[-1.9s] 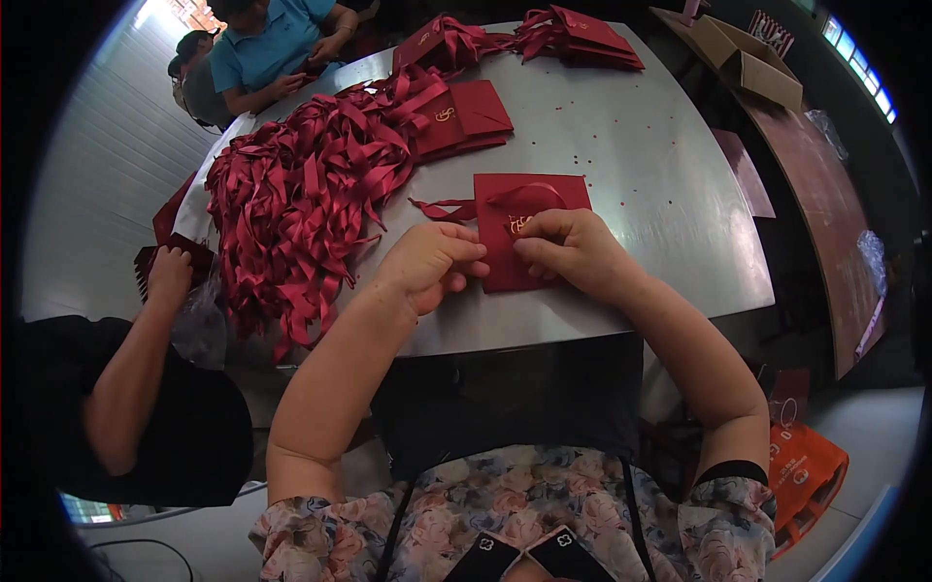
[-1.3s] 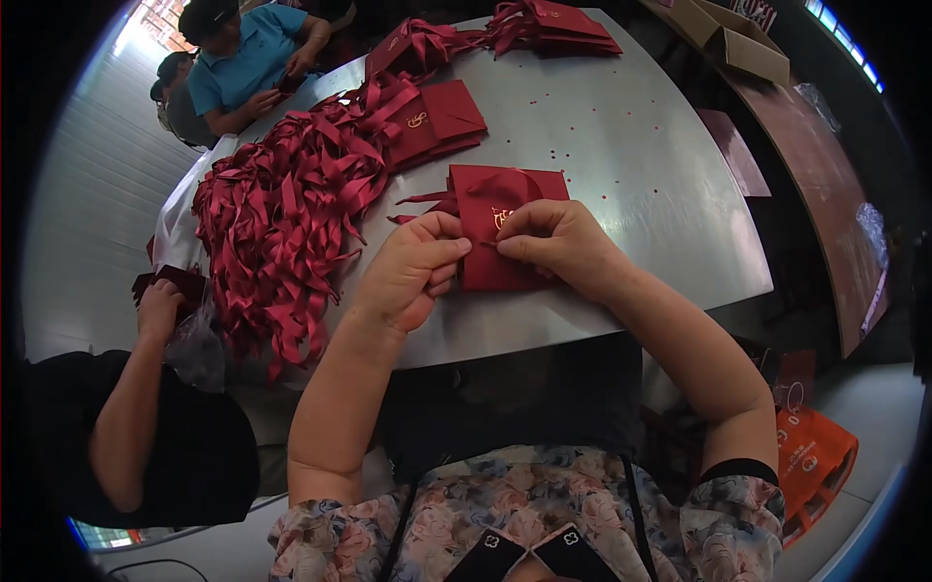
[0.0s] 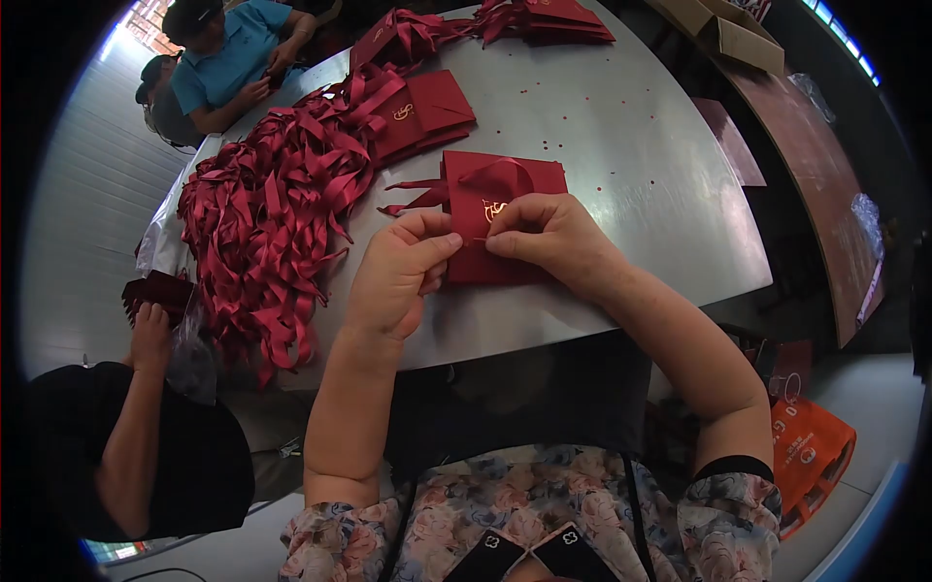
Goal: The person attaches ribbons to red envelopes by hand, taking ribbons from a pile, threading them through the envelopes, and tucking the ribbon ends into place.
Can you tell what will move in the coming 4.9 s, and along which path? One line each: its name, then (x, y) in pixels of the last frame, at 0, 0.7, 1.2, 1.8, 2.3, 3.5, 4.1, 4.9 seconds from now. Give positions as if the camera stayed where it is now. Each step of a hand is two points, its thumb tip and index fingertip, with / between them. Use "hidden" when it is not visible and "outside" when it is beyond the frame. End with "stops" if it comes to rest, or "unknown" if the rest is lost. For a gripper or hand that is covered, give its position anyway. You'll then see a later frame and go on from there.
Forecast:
red paper gift bag with gold logo: (504, 218) (496, 225) (497, 218) (504, 229) (502, 238) (480, 233) (479, 229) (472, 232)
red satin ribbon: (498, 169) (485, 179) (480, 182) (493, 188) (485, 201) (487, 214) (482, 210) (478, 215)
left hand: (455, 237)/(456, 223) (455, 249)/(453, 232) (456, 254)/(458, 237) (454, 274)/(469, 253) (454, 274)/(464, 264) (375, 262)/(370, 261) (381, 209)/(382, 195) (376, 248)/(382, 242)
right hand: (493, 240)/(493, 237) (488, 252)/(499, 251) (469, 249)/(480, 242) (474, 262)/(471, 259) (476, 239)/(480, 223) (502, 204)/(495, 167) (497, 205)/(485, 172) (504, 188)/(482, 173)

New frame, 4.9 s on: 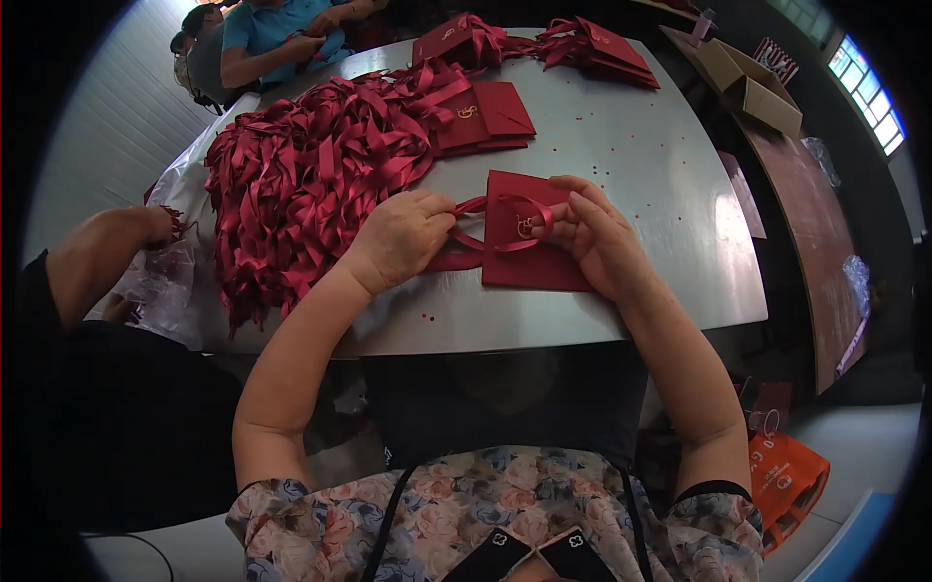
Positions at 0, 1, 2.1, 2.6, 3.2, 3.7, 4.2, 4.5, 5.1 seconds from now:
red paper gift bag with gold logo: (534, 231) (533, 240) (650, 3) (593, 32) (591, 52) (618, 63) (633, 71) stops
red satin ribbon: (543, 217) (491, 236) (610, 5) (560, 48) (564, 61) hidden hidden hidden hidden
red paper gift bag with gold logo: (484, 113) (484, 113) (484, 113) (484, 113) (484, 113) (484, 113) (484, 113) (484, 113) (520, 162)
stack of red gift bags with ribbon handles: (604, 55) (604, 55) (604, 55) (604, 55) (592, 64) (609, 81) (619, 83) stops
left hand: (438, 229)/(445, 225) (407, 235)/(402, 233) (447, 206)/(447, 198) (453, 214)/(452, 202) (451, 224)/(452, 203) (452, 227)/(445, 219) (433, 207)/(429, 206) (410, 186)/(407, 190) (440, 218)/(428, 227)
right hand: (574, 198)/(550, 182) (603, 184)/(545, 183) (677, 29)/(668, 12) (578, 41)/(614, 32) (564, 43)/(575, 42) (575, 27)/(583, 18) (487, 159)/(495, 115) (524, 173)/(530, 130) (556, 194)/(550, 165)

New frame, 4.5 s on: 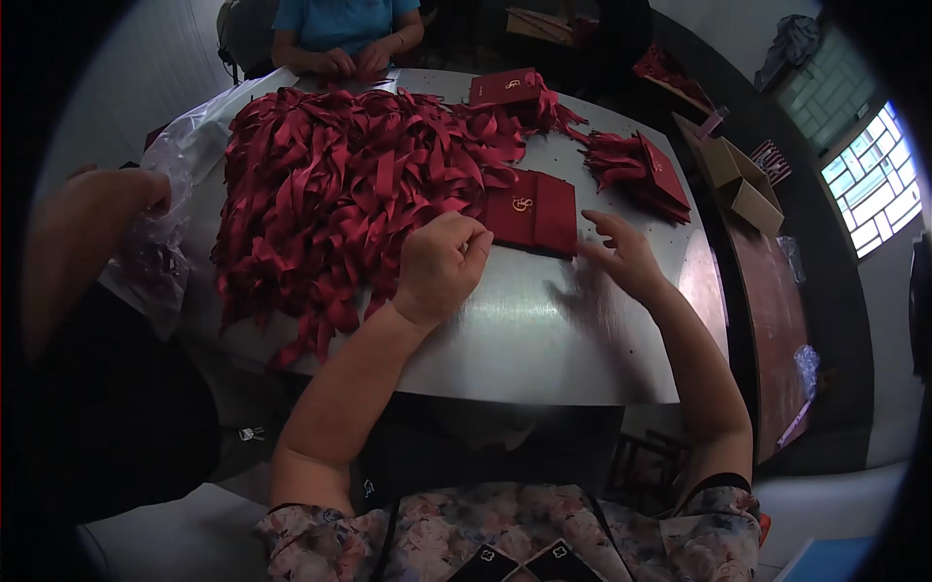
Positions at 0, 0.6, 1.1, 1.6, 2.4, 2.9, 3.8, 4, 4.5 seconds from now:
red paper gift bag with gold logo: (532, 210) (564, 236) (561, 284) (557, 285) (557, 285) (557, 285) (557, 285) (557, 285) (560, 292)
red satin ribbon: hidden hidden hidden (452, 145) (535, 205) (478, 153) (717, 339) (695, 333) (643, 334)
red satin ribbon: hidden hidden hidden (465, 142) (497, 186) (421, 145) (663, 219) (644, 236) (648, 241)
left hand: (487, 239)/(482, 242) (521, 282)/(510, 287) (524, 330)/(515, 321) (488, 262)/(466, 231) (436, 222)/(438, 234) (339, 292)/(347, 299) (664, 184)/(659, 184) (595, 198)/(586, 192) (530, 246)/(518, 249)
right hand: (577, 252)/(583, 211) (601, 278)/(603, 252) (422, 170)/(393, 161) (457, 157)/(471, 143) (613, 197)/(617, 179) (571, 44)/(583, 32) (746, 296)/(740, 284) (704, 299)/(699, 289) (594, 274)/(593, 265)

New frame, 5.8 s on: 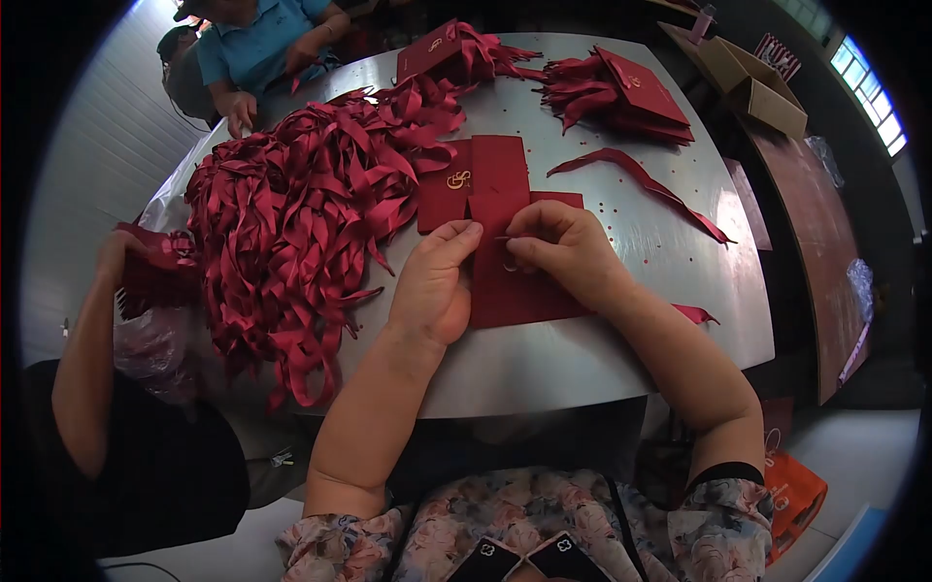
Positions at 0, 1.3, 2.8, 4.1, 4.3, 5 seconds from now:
red paper gift bag with gold logo: (527, 262) (556, 274) (572, 291) (544, 275) (551, 270) (542, 259)
red satin ribbon: (619, 284) (623, 297) (607, 285) (551, 246) (547, 249) (538, 225)
left hand: (473, 223)/(475, 220) (495, 233)/(504, 233) (462, 244)/(455, 241) (492, 259)/(492, 261) (494, 265)/(493, 260) (495, 263)/(495, 246)
right hand: (513, 243)/(509, 234) (519, 241)/(528, 238) (666, 318)/(656, 265) (553, 260)/(534, 248) (544, 287)/(530, 274) (537, 280)/(530, 265)

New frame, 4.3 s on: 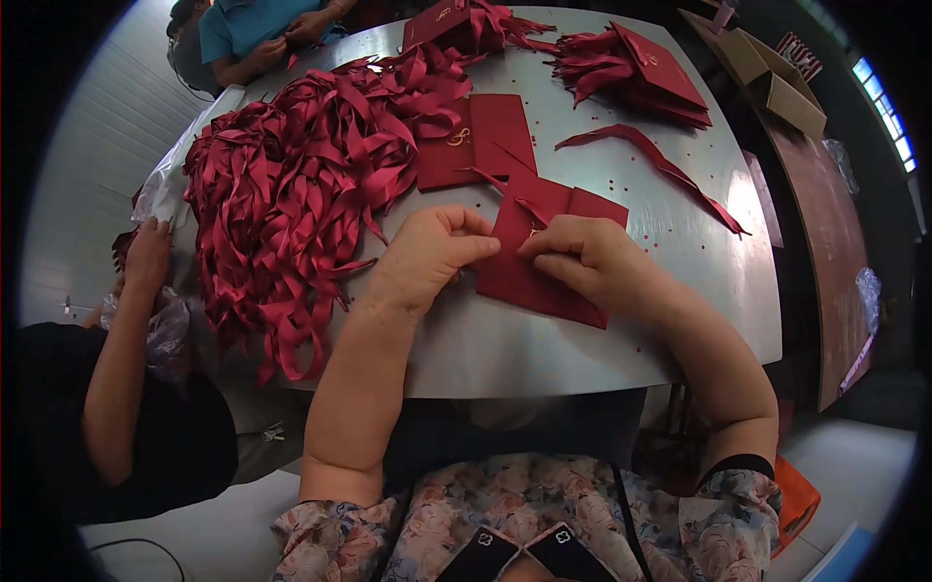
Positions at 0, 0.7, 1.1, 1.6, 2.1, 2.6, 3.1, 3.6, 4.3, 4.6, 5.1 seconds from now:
red paper gift bag with gold logo: (553, 247) (543, 234) (545, 217) (546, 213) (545, 211) (542, 210) (540, 221) (541, 224) (548, 229) (572, 229) (571, 227)
red satin ribbon: (550, 224) (541, 198) (541, 188) (536, 185) (527, 191) (518, 184) (516, 196) (515, 198) (532, 202) (599, 217) (588, 209)
left hand: (492, 239)/(493, 233) (493, 236)/(494, 219) (497, 234)/(500, 212) (504, 245)/(501, 217) (501, 239)/(497, 220) (501, 241)/(495, 220) (504, 247)/(501, 222) (500, 230)/(498, 224) (510, 257)/(521, 235) (514, 253)/(529, 236) (511, 249)/(518, 240)
right hand: (545, 265)/(532, 250) (538, 256)/(531, 240) (530, 243)/(533, 229) (523, 239)/(534, 233) (524, 258)/(521, 244) (521, 240)/(531, 236) (529, 242)/(535, 240) (524, 245)/(531, 242) (533, 245)/(533, 244) (592, 192)/(588, 179) (577, 205)/(583, 200)

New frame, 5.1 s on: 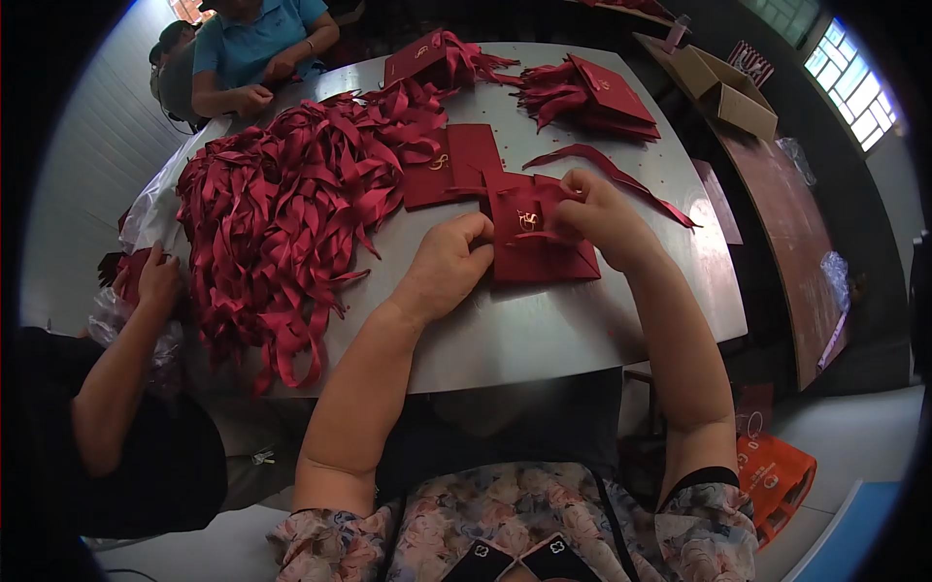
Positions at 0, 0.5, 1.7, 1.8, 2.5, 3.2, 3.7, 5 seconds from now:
red paper gift bag with gold logo: (540, 228) (534, 232) (536, 234) (536, 233) (530, 240) (526, 234) (530, 229) (521, 233)
red satin ribbon: (553, 212) (553, 201) (536, 212) (535, 211) (532, 220) (518, 209) (517, 212) (507, 218)
left hand: (491, 251)/(497, 243) (476, 257)/(479, 251) (472, 265)/(475, 258) (474, 265)/(477, 258) (473, 276)/(474, 270) (447, 244)/(444, 238) (445, 220)/(443, 214) (422, 229)/(417, 226)
right hand: (545, 210)/(549, 207) (564, 181)/(544, 177) (530, 217)/(521, 210) (530, 218)/(522, 207) (543, 196)/(524, 173) (534, 204)/(522, 174) (530, 209)/(518, 175) (544, 191)/(526, 179)

